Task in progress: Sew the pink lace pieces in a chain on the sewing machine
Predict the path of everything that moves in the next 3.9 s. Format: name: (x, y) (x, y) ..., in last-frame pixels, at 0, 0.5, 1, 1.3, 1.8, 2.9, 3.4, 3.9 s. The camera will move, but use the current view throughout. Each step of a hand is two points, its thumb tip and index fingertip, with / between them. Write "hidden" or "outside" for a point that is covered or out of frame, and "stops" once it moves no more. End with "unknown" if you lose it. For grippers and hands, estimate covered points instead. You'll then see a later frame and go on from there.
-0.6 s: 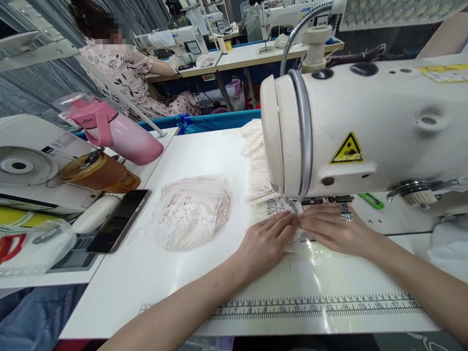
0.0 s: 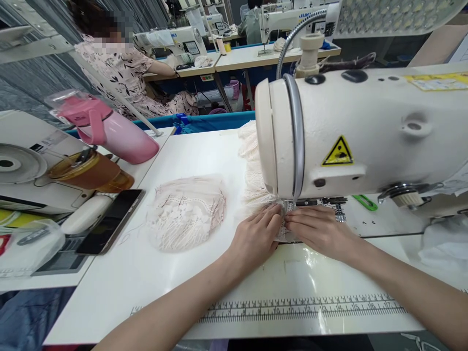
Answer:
left hand: (269, 229)/(282, 224) (276, 228)/(286, 214) (285, 232)/(291, 212) (285, 230)/(291, 209) (278, 229)/(290, 215) (274, 225)/(285, 214) (284, 228)/(288, 212) (287, 228)/(291, 212)
right hand: (296, 228)/(286, 230) (301, 221)/(292, 221) (308, 215)/(297, 217) (309, 212)/(298, 214) (308, 213)/(295, 213) (296, 226)/(286, 230) (299, 222)/(291, 224) (309, 217)/(295, 219)

